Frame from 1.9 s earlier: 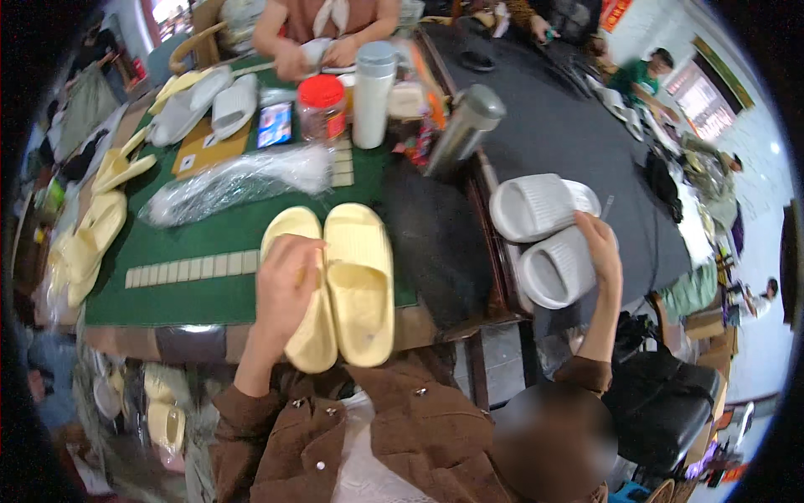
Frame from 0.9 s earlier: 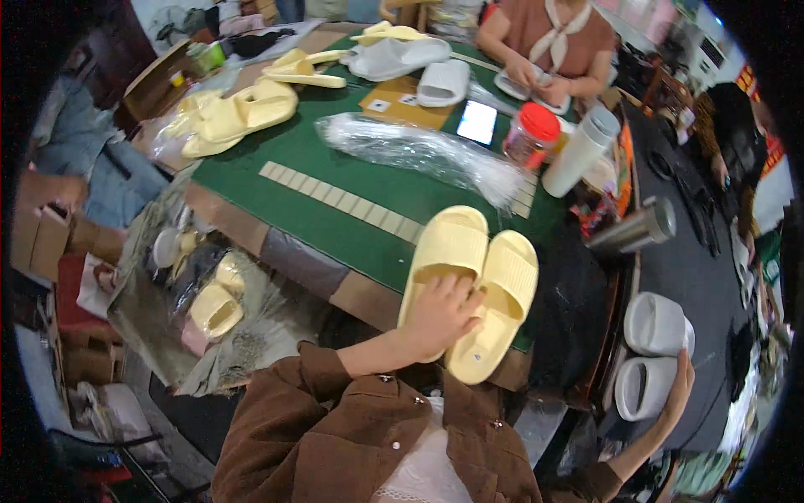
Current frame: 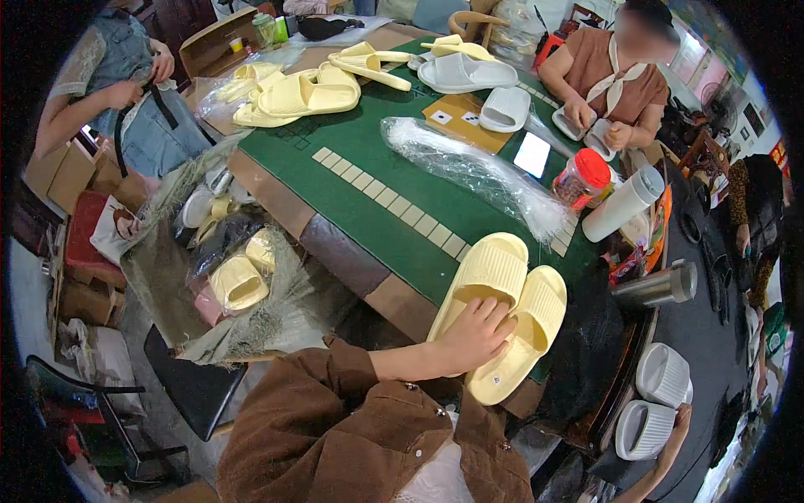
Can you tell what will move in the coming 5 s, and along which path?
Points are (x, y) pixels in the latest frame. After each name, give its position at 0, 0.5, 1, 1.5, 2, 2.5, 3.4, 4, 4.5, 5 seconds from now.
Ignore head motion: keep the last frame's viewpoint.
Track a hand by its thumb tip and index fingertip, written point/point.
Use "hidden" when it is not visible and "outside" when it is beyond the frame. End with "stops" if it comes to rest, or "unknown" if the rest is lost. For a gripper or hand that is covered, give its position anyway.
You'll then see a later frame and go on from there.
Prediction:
pair of grey slippers: (656, 401) (661, 416) (658, 397) (671, 394) stops
thin plastic tag string: hidden hidden hidden hidden hidden (555, 332) (532, 257) (544, 243) (537, 249) (538, 251)
left hand: (503, 344)/(511, 319) (501, 345)/(512, 320) (490, 342)/(506, 318) (493, 341)/(508, 319) (492, 340)/(502, 328) (490, 332)/(495, 328) (529, 248)/(529, 245) (537, 246)/(537, 241) (534, 247)/(532, 242) (533, 252)/(531, 248)
right hand: (669, 412)/(671, 404) (678, 424)/(681, 423) (679, 395)/(679, 405) (664, 423)/(643, 414) (539, 309)/(539, 295) (539, 316)/(536, 303) (533, 268)/(534, 272) (548, 250)/(548, 250) (538, 261)/(541, 259) (536, 260)/(538, 259)

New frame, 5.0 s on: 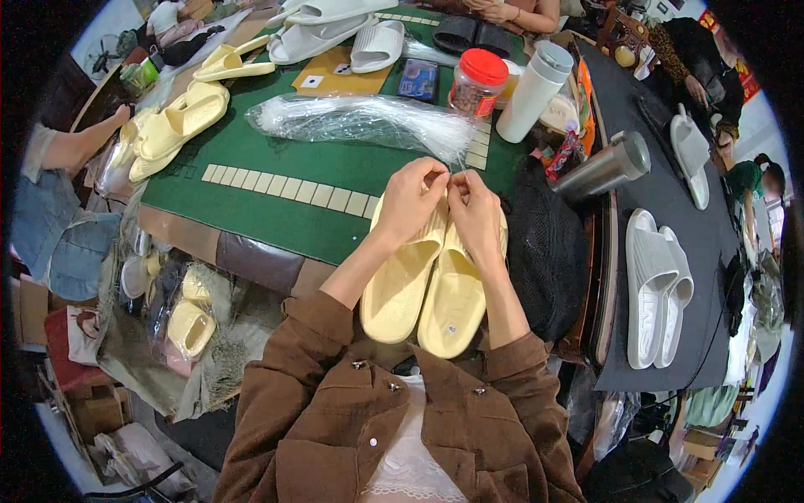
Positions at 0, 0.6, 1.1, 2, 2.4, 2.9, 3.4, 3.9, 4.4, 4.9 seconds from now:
thin plastic tag string: (450, 175) (449, 172) (466, 167) (471, 171) (482, 171) (470, 173) (472, 179) (481, 173) (481, 173) (471, 176)
right hand: (452, 185)/(454, 182) (448, 183)/(452, 179) (462, 179)/(464, 178) (467, 175)/(467, 179) (478, 171)/(473, 174) (469, 173)/(467, 174) (463, 178)/(463, 175) (473, 173)/(470, 173) (478, 173)/(476, 175) (468, 174)/(465, 175)

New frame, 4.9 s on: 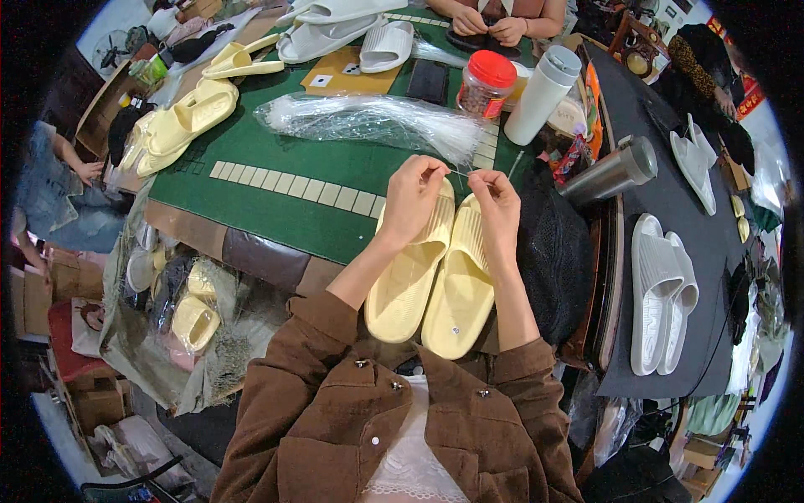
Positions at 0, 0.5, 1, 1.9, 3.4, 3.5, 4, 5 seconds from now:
thin plastic tag string: (477, 177) (466, 178) (457, 181) (460, 185) (454, 183) (454, 183) (483, 167) (474, 223)
left hand: (439, 171)/(442, 169) (414, 159)/(419, 158) (445, 181)/(444, 175) (439, 168)/(433, 164) (440, 173)/(439, 172) (440, 174)/(439, 172) (441, 177)/(440, 176) (436, 289)/(447, 257)
right hand: (473, 175)/(471, 177) (465, 182)/(464, 179) (460, 186)/(459, 182) (459, 189)/(461, 187) (457, 188)/(458, 186) (456, 187)/(458, 186) (484, 171)/(485, 171) (471, 218)/(473, 212)

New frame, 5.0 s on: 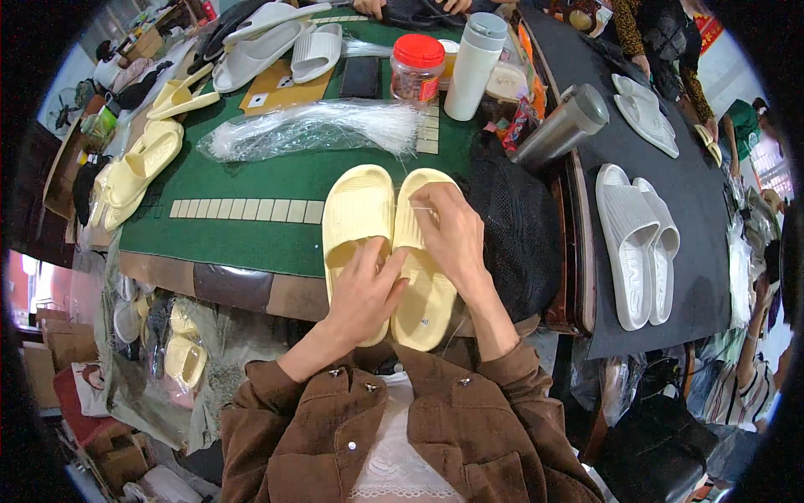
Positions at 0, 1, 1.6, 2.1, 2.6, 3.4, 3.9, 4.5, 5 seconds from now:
thin plastic tag string: (425, 209) (690, 273) (474, 235) (434, 249) (453, 254) hidden hidden hidden hidden
left hand: (401, 282)/(404, 248) (399, 270)/(402, 246) (389, 281)/(398, 254) (366, 294)/(371, 273) (327, 288)/(325, 274) (359, 323)/(352, 309) (388, 305)/(362, 246) (415, 287)/(386, 236) (408, 282)/(386, 240)
right hand: (420, 205)/(421, 198) (661, 250)/(671, 235) (440, 243)/(420, 239) (406, 268)/(383, 262) (456, 254)/(469, 221) (457, 290)/(449, 269) (428, 287)/(426, 263) (403, 278)/(417, 241) (402, 281)/(416, 241)

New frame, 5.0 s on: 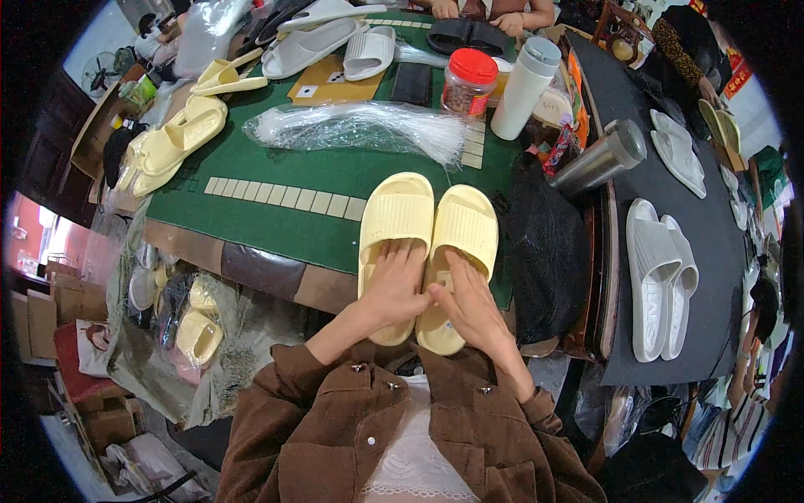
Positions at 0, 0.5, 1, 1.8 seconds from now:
left hand: (437, 290)/(421, 246) (441, 292)/(422, 241) (439, 278)/(422, 248) (440, 274)/(420, 247)
right hand: (434, 288)/(451, 251) (430, 288)/(449, 252) (441, 290)/(445, 259) (440, 178)/(437, 170)

